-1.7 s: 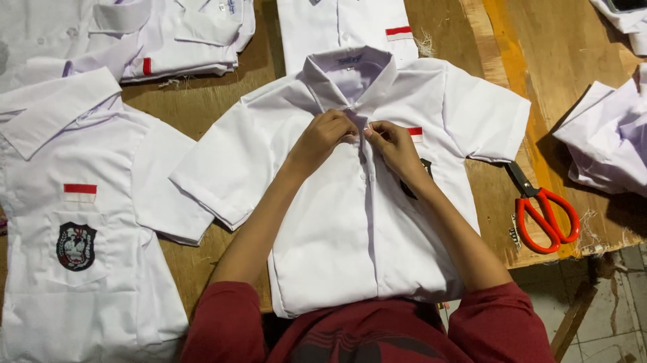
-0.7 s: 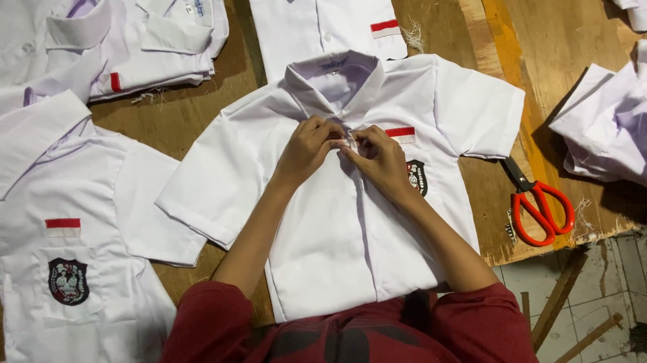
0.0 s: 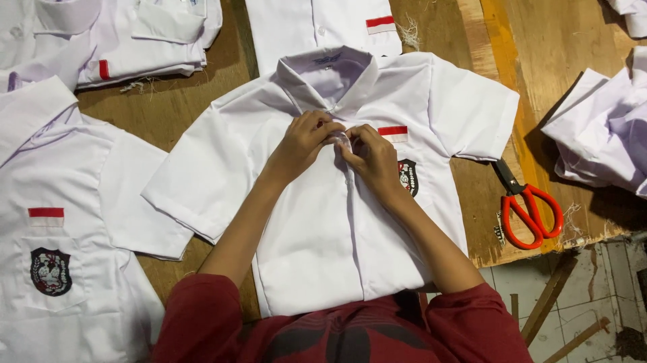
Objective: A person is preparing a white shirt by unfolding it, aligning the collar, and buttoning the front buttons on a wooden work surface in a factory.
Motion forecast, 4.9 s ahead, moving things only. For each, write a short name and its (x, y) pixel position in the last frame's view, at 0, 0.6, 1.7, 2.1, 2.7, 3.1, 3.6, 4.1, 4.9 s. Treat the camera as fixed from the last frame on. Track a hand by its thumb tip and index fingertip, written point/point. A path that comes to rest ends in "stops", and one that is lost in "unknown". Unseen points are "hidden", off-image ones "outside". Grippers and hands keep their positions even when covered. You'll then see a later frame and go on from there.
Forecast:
left hand: (337, 137)/(343, 124) (341, 140)/(341, 134) (337, 141)/(335, 144) (336, 140)/(335, 141) (341, 149)/(326, 154) (339, 144)/(332, 145) (336, 146)/(331, 150) (336, 144)/(330, 145) (241, 80)/(226, 75)
right hand: (339, 146)/(347, 140) (343, 146)/(350, 142) (345, 145)/(353, 152) (343, 151)/(348, 138) (343, 146)/(348, 134) (342, 143)/(348, 135) (341, 148)/(343, 149) (347, 144)/(350, 143) (444, 43)/(452, 44)

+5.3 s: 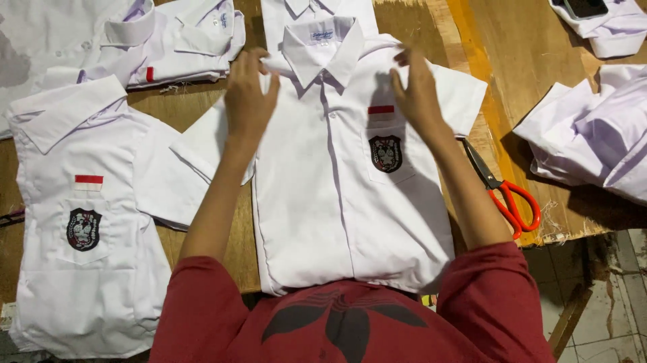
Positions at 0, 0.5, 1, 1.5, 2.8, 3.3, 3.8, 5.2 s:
left hand: (276, 75)/(273, 68) (324, 120)/(333, 95) (328, 151)/(325, 149) (337, 159)/(339, 154) (337, 152)/(337, 144) stops
right hand: (391, 73)/(394, 52) (336, 202)/(334, 171) (329, 169)/(346, 162) (346, 165)/(351, 163) (342, 150)/(346, 149) (340, 148)/(342, 149) (337, 156)/(341, 152) (343, 154)/(346, 153)

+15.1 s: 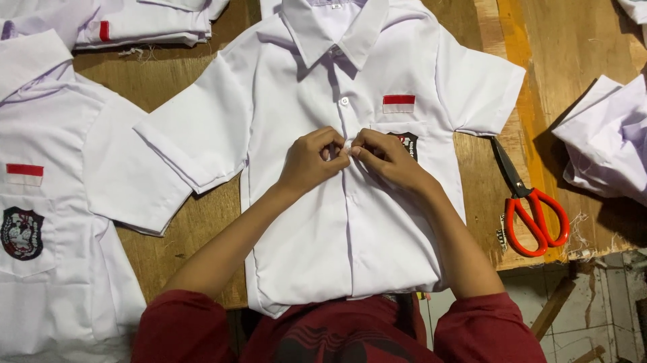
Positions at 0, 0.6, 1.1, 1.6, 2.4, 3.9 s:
left hand: (345, 152)/(340, 151) (347, 149)/(342, 151) (321, 144)/(315, 107) (335, 141)/(342, 118) (267, 85)/(271, 79) (331, 305)/(345, 272)
right hand: (353, 149)/(356, 155) (356, 147)/(357, 153) (376, 135)/(380, 105) (369, 182)/(361, 154) (463, 195)/(464, 185) (394, 223)/(393, 194)

